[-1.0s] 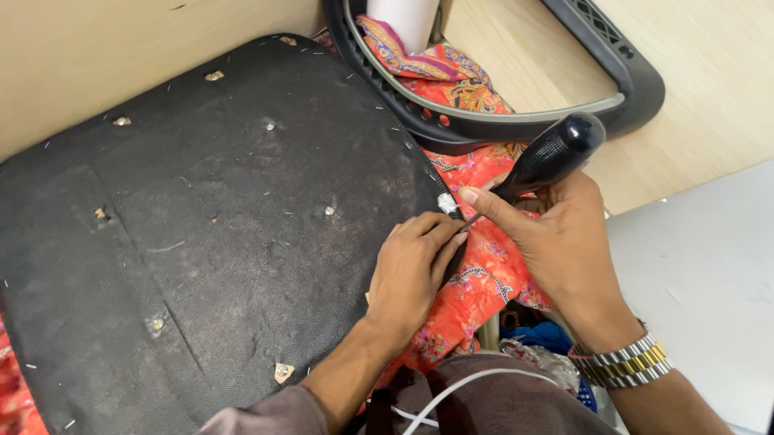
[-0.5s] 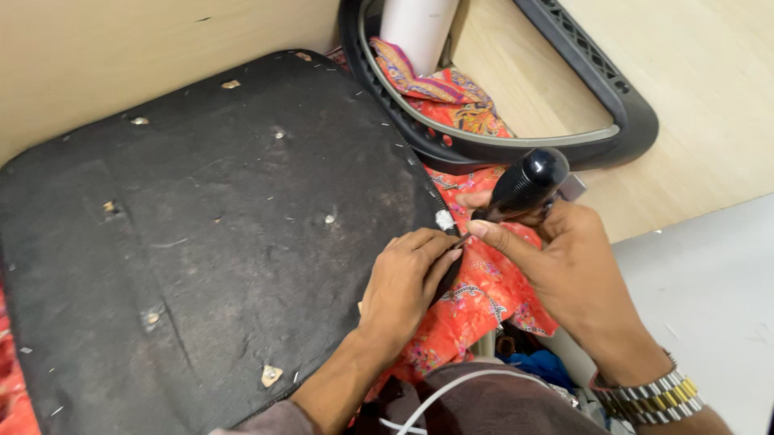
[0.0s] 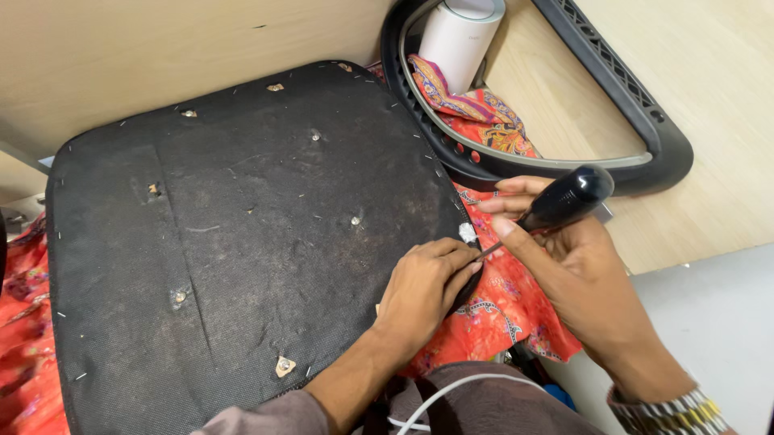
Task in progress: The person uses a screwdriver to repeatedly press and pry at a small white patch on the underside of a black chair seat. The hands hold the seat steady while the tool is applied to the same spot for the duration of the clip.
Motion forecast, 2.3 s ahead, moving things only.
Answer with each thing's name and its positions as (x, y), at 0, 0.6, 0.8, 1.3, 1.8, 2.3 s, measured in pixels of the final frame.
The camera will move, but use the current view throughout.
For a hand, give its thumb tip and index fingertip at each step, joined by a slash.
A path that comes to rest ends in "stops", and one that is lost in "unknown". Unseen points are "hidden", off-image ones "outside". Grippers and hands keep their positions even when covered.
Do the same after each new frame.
black-handled screwdriver: (551, 208) (542, 205) (540, 195) (541, 209) (536, 203) (549, 195)
right hand: (503, 227)/(502, 193) (485, 234)/(485, 227) (499, 230)/(495, 192) (487, 242)/(492, 232) (509, 237)/(491, 212) (503, 231)/(497, 209)

